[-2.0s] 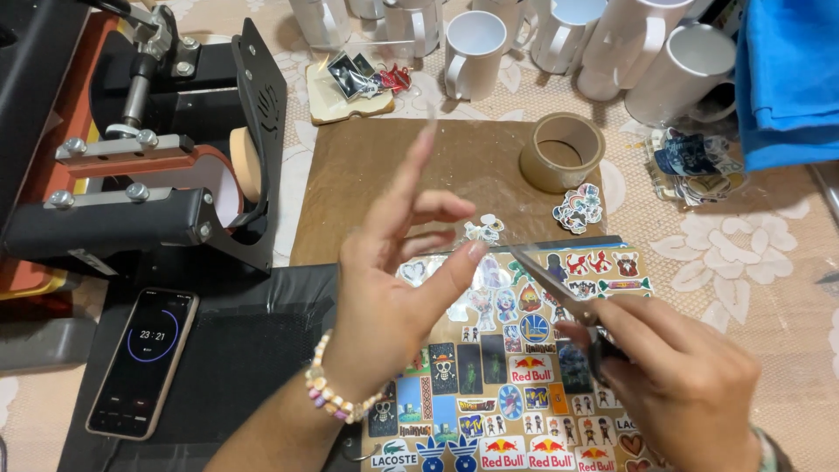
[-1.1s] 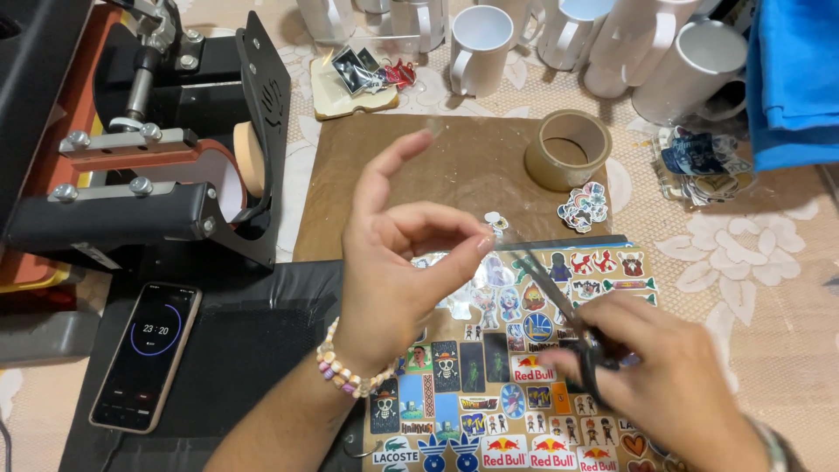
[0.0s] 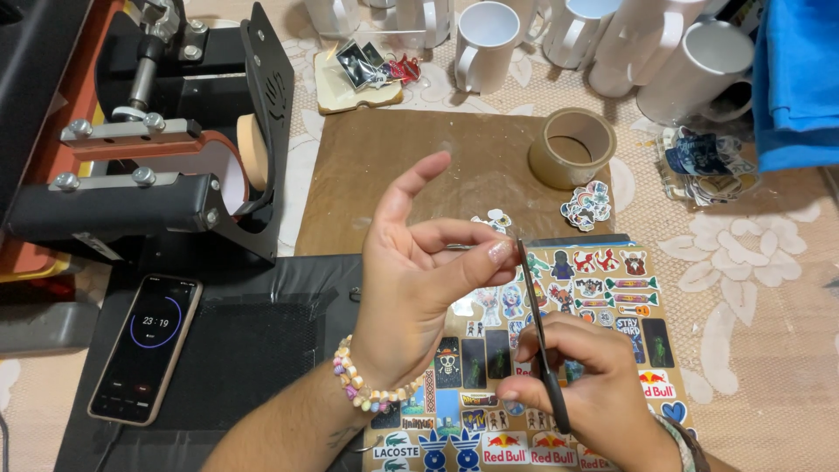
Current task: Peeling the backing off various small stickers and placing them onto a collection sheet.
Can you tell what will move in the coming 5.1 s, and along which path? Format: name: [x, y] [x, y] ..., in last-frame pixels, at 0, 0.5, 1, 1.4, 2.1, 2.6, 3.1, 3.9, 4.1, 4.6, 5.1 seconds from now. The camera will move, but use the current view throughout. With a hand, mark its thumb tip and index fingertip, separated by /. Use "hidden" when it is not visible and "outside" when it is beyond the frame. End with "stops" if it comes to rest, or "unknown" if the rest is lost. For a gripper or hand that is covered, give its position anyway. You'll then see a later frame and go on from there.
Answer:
black-handled scissors: [540, 338] [571, 323] [581, 318] [557, 337] [518, 339] stops
small white-backed sticker: hidden hidden hidden hidden hidden hidden hidden hidden hidden [490, 218] [510, 190]
small strip of clear tape: [446, 152] [427, 129] [429, 106] [415, 91] [428, 105] [433, 114] [432, 118] [366, 86] [373, 88] [358, 87] [387, 104]
left hand: [501, 252]/[449, 165] [495, 243]/[429, 145] [498, 251]/[426, 124] [503, 245]/[409, 110] [500, 247]/[429, 118] [496, 249]/[437, 126] [495, 246]/[435, 131] [469, 213]/[363, 104] [469, 209]/[372, 105] [455, 205]/[358, 103] [469, 211]/[387, 116]
right hand: [496, 390]/[521, 364] [534, 363]/[565, 331] [600, 322]/[604, 303] [592, 373]/[571, 334] [551, 348]/[535, 311] [528, 248]/[526, 231] [535, 248]/[529, 235] [502, 233]/[493, 196] [499, 240]/[479, 194] [496, 233]/[470, 189] [511, 200]/[517, 130]

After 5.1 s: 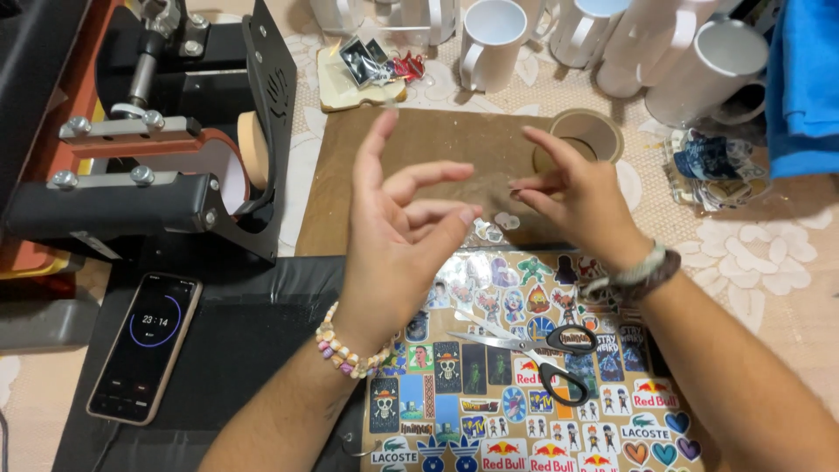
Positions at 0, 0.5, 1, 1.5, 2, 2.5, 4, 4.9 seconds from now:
small white-backed sticker: [515, 193] [506, 223] [515, 233] [525, 245] [528, 246] [530, 246] hidden hidden
small strip of clear tape: [392, 105] [421, 148] [389, 119] [398, 126] [403, 127] [402, 126] [446, 133] [458, 125]
left hand: [475, 216]/[392, 118] [503, 238]/[424, 157] [502, 238]/[397, 136] [514, 253]/[405, 142] [518, 257]/[406, 143] [522, 259]/[405, 146] [519, 256]/[445, 147] [526, 253]/[451, 141]
right hand: [517, 202]/[524, 131] [522, 224]/[534, 227] [539, 255]/[540, 253] [532, 258]/[537, 263] [531, 256]/[537, 260] [529, 251]/[535, 259] [632, 196]/[641, 207] [540, 260]/[551, 249]

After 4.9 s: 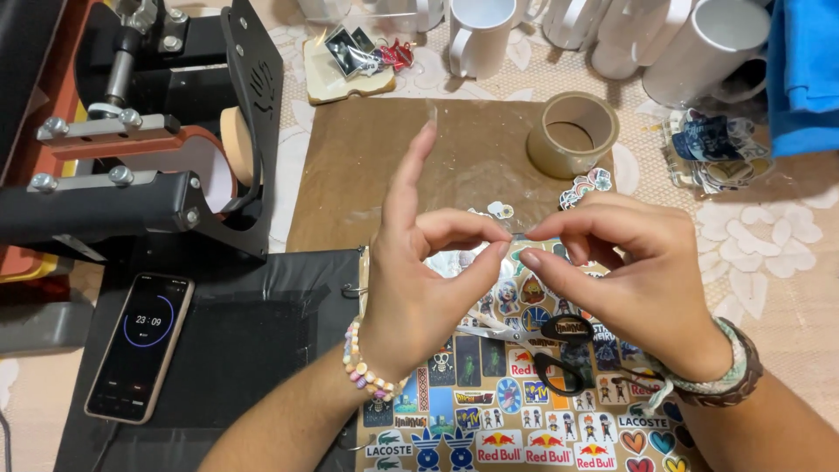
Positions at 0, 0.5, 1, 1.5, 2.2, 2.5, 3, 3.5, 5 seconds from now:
small round sticker: hidden hidden hidden [499, 213] [543, 192] [558, 198] [566, 198] [571, 198] [551, 207]
small strip of clear tape: [433, 114] [441, 118] [413, 107] [512, 127] [493, 117] [476, 110] [477, 111] [466, 109] [462, 106]
left hand: [508, 245]/[427, 131] [511, 250]/[435, 135] [496, 229]/[407, 122] [494, 215]/[514, 130] [531, 191]/[490, 127] [538, 198]/[479, 126] [548, 205]/[480, 127] [552, 217]/[468, 126] [539, 206]/[460, 124]
right hand: [524, 252]/[535, 241] [519, 246]/[526, 234] [533, 235]/[546, 242] [589, 236]/[599, 239] [547, 209]/[549, 213] [555, 208]/[559, 212] [557, 208]/[564, 214] [558, 208]/[581, 204] [557, 192]/[595, 224]

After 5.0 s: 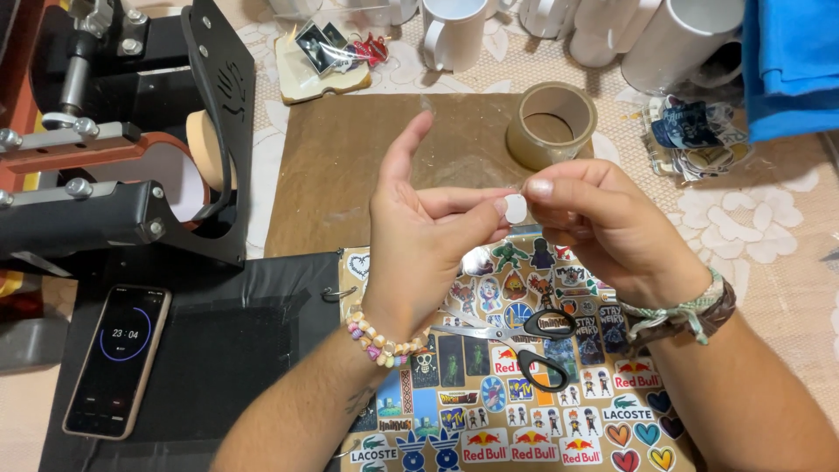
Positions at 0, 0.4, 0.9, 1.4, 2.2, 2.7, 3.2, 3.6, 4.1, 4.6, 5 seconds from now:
black-handled scissors: [501, 333] [501, 333] [501, 333] [503, 336] [550, 320] [604, 278] [642, 171] [648, 176] [639, 178] [600, 240] [530, 288]
small round sticker: [515, 208] [516, 210] [580, 172] [570, 172] stops
small strip of clear tape: [427, 104] [428, 104] hidden hidden hidden hidden [529, 209] [542, 204] [529, 209] [498, 186] [518, 196]
left hand: [510, 205]/[429, 122] [505, 201]/[430, 121] [486, 198]/[483, 191] [480, 195]/[484, 189] [477, 197]/[475, 190] [493, 213]/[514, 193] [515, 226]/[518, 216] [474, 184]/[476, 156] [522, 227]/[516, 221] [485, 202]/[487, 194] [500, 215]/[505, 204]
right hand: [530, 189]/[570, 220] [522, 195]/[525, 211] [581, 178]/[605, 191] [530, 350]/[520, 324] [529, 366]/[550, 326] [537, 325]/[561, 312] [541, 235]/[588, 229] [547, 212]/[598, 216] [549, 221]/[596, 221] [548, 287]/[562, 262] [483, 327]/[512, 313]

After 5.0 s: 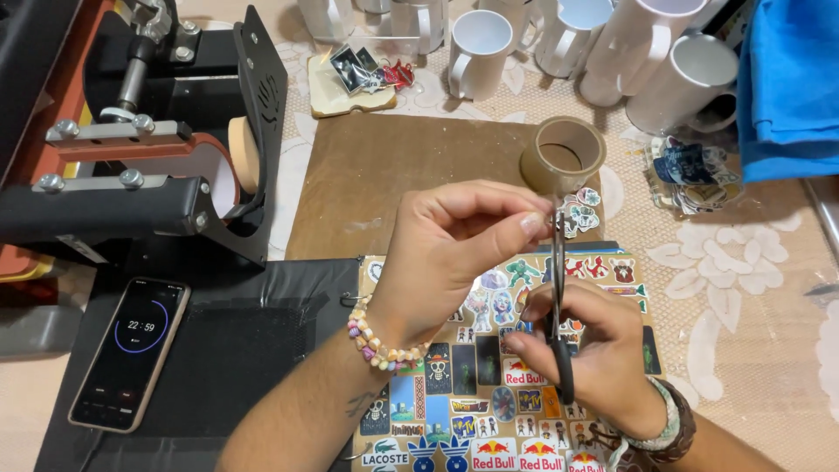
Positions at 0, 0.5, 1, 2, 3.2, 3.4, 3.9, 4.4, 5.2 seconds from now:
black-handled scissors: [558, 295] [558, 291] [559, 293] [574, 275] [522, 334] stops
small cloud-shaped sticker: hidden hidden hidden hidden hidden hidden [500, 228] [505, 210] [497, 202]
small strip of clear tape: [554, 211] [553, 214] [553, 218] [474, 128] [476, 110] [463, 100] [464, 101] [469, 99] [458, 98]
left hand: [538, 226]/[541, 217] [540, 229]/[546, 221] [542, 231]/[544, 221] [500, 217]/[480, 143] [491, 210]/[469, 124] [480, 201]/[456, 117] [478, 202]/[450, 113] [480, 203]/[458, 111] [484, 201]/[458, 112]
right hand: [505, 333]/[532, 322] [506, 325]/[530, 321] [506, 318]/[530, 320] [600, 269]/[596, 267] [512, 246]/[505, 240] [494, 235]/[493, 217] [484, 230]/[508, 227] [501, 217]/[507, 206] [498, 204]/[498, 199]

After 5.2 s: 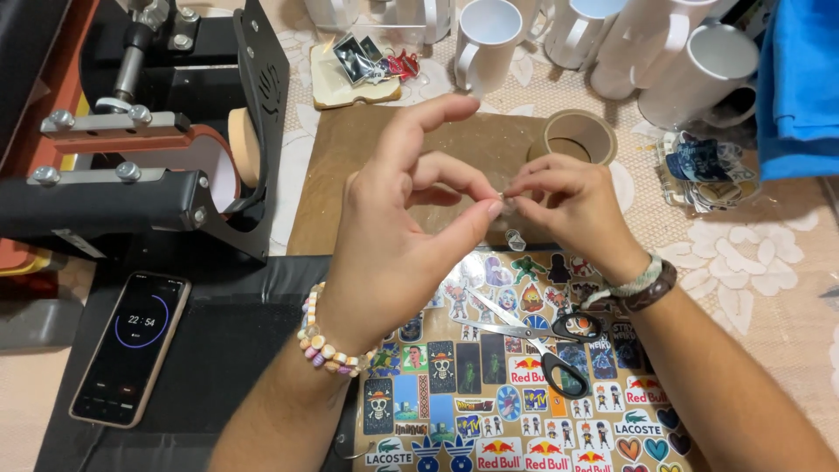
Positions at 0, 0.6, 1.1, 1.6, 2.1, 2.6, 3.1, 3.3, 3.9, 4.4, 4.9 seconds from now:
small cloud-shaped sticker: [507, 199] [533, 201] [535, 204] [534, 209] [534, 209] [531, 212] [529, 213] [524, 218] [539, 225] [546, 224] [549, 226]
small strip of clear tape: [475, 92] [511, 119] [504, 113] [498, 110] [496, 111] [506, 114] [504, 103] [505, 104] [508, 108] [502, 106] [521, 103]
left hand: [499, 200]/[474, 106] [533, 222]/[513, 136] [536, 216]/[507, 130] [533, 208]/[501, 126] [532, 208]/[497, 126] [540, 223]/[506, 127] [542, 230]/[501, 108] [539, 227]/[502, 114] [547, 231]/[505, 119] [537, 214]/[500, 121] [552, 230]/[515, 114]
right hand: [508, 201]/[508, 196] [536, 224]/[544, 213] [538, 230]/[570, 198] [541, 232]/[564, 192] [539, 234]/[563, 188] [536, 241]/[560, 194] [536, 242]/[560, 197] [537, 244]/[563, 193] [551, 236]/[554, 246] [562, 230]/[564, 243] [548, 235]/[550, 238]

